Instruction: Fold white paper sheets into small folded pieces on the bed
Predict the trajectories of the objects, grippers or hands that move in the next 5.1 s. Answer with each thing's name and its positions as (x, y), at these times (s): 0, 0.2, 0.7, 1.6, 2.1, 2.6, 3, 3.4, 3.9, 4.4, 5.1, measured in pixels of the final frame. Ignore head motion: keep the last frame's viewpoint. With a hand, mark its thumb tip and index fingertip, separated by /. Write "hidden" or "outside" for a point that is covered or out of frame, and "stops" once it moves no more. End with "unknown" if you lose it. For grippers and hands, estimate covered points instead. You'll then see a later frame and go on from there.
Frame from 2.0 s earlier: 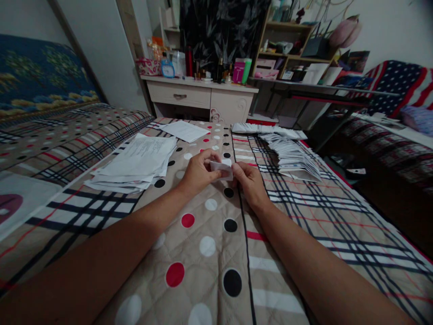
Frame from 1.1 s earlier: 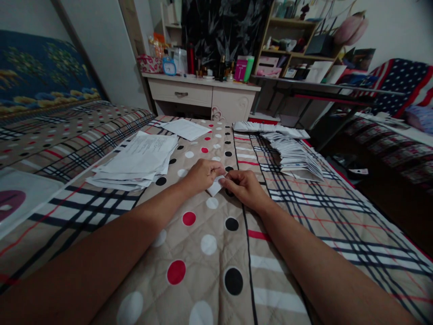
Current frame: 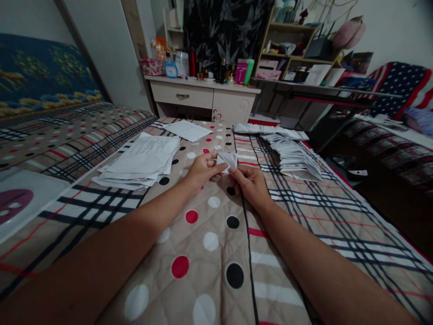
small folded white paper piece: (227, 162) (225, 165) (214, 196) (222, 193) (223, 198) (220, 199) (222, 205) (222, 208) (225, 204) (223, 196) (224, 196)
left hand: (231, 163)/(224, 161) (230, 166)/(224, 169) (225, 189)/(217, 194) (231, 206)/(221, 204) (228, 196)/(221, 200) (220, 190)/(222, 186) (222, 193)/(227, 191) (220, 197)/(224, 195) (209, 193)/(212, 193) (199, 193)/(209, 194) (214, 202)/(207, 206)
right hand: (228, 169)/(231, 184) (225, 171)/(229, 187) (218, 194)/(224, 199) (228, 196)/(237, 196) (230, 196)/(230, 201) (226, 195)/(224, 193) (229, 196)/(225, 196) (230, 199)/(224, 199) (238, 194)/(229, 193) (247, 190)/(238, 182) (235, 202)/(233, 181)

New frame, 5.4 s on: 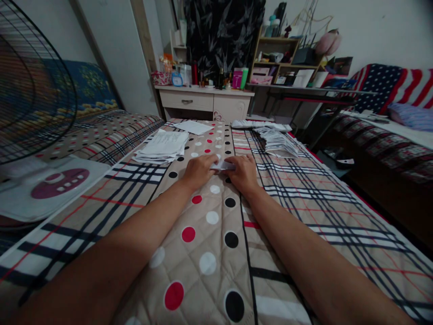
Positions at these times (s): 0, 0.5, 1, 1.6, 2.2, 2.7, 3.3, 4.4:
left hand: (215, 170)/(217, 165) (219, 169)/(220, 168) (214, 170)/(221, 159) (215, 170)/(226, 163) (219, 173)/(221, 173) (219, 169)/(221, 170) (220, 168)/(218, 162) (221, 167)/(216, 173)
right hand: (225, 169)/(224, 163) (222, 170)/(224, 168) (221, 173)/(220, 163) (227, 168)/(227, 169) (227, 171)/(224, 172) (223, 171)/(222, 169) (223, 168)/(225, 168) (226, 160)/(231, 162)

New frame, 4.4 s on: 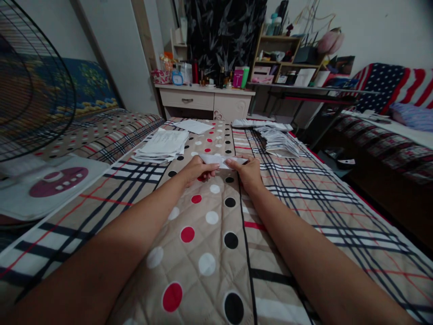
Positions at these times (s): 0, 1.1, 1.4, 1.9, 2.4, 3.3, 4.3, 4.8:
small folded white paper piece: (221, 162) (223, 159) (223, 160) (221, 160) (219, 155) (222, 165) (278, 158) (281, 152)
left hand: (221, 166)/(215, 173) (223, 162)/(218, 170) (223, 163)/(215, 166) (209, 146)/(215, 167) (209, 148)/(211, 155) (212, 157)/(214, 167) (223, 167)/(225, 163) (223, 169)/(226, 166)
right hand: (226, 160)/(231, 161) (226, 157)/(233, 162) (227, 161)/(236, 165) (236, 150)/(235, 166) (233, 152)/(230, 159) (233, 166)/(233, 165) (285, 155)/(286, 156) (288, 151)/(289, 154)

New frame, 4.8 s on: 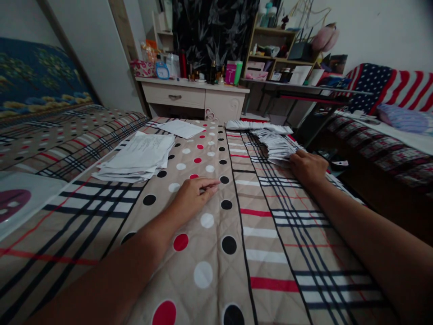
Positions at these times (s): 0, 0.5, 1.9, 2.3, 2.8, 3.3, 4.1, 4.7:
creased white paper sheet: hidden hidden (143, 149) (143, 149) (143, 149) (143, 148) (145, 149) (206, 158)
left hand: (217, 188)/(221, 183) (217, 187)/(221, 182) (158, 163)/(153, 156) (153, 160)/(155, 158) (151, 159)/(153, 160) (160, 162)/(155, 159) (156, 164)/(155, 162) (176, 149)/(171, 149)
right hand: (291, 159)/(291, 162) (277, 165)/(280, 162) (211, 194)/(205, 194) (212, 195)/(206, 195) (212, 194)/(206, 195) (212, 194)/(206, 194) (212, 195)/(206, 194) (217, 176)/(218, 165)

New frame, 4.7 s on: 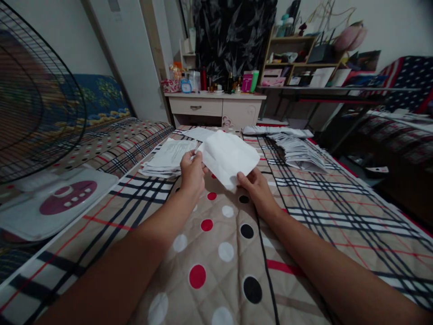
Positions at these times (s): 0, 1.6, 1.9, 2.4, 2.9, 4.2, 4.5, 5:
creased white paper sheet: (227, 158) (232, 162) (232, 163) (234, 159) (233, 174) (236, 158) (233, 157) (231, 156)
left hand: (202, 151)/(198, 151) (225, 164)/(215, 150) (223, 160)/(220, 153) (226, 165)/(222, 156) (229, 167)/(225, 164) (231, 170)/(226, 173) (229, 166)/(224, 174) (228, 163)/(221, 172)
right hand: (237, 173)/(238, 165) (247, 173)/(244, 177) (247, 170)/(247, 178) (250, 176)/(250, 167) (244, 169)/(244, 168) (248, 169)/(249, 165) (245, 170)/(245, 167) (246, 170)/(245, 170)

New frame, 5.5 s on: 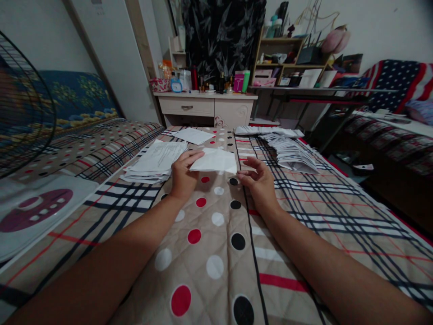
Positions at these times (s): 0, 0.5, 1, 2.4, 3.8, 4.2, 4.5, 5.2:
creased white paper sheet: (215, 162) (219, 170) (225, 174) (221, 171) (227, 176) (230, 175) (225, 173) (225, 175)
left hand: (205, 162)/(208, 156) (208, 170)/(216, 165) (214, 184)/(224, 186) (207, 170)/(207, 165) (216, 181)/(219, 178) (217, 183)/(222, 184) (214, 179)/(218, 180) (222, 185)/(222, 181)
right hand: (239, 175)/(246, 159) (246, 170)/(246, 160) (244, 187)/(231, 185) (246, 176)/(238, 173) (241, 185)/(235, 181) (251, 186)/(238, 175) (235, 184)/(232, 182) (239, 182)/(237, 173)

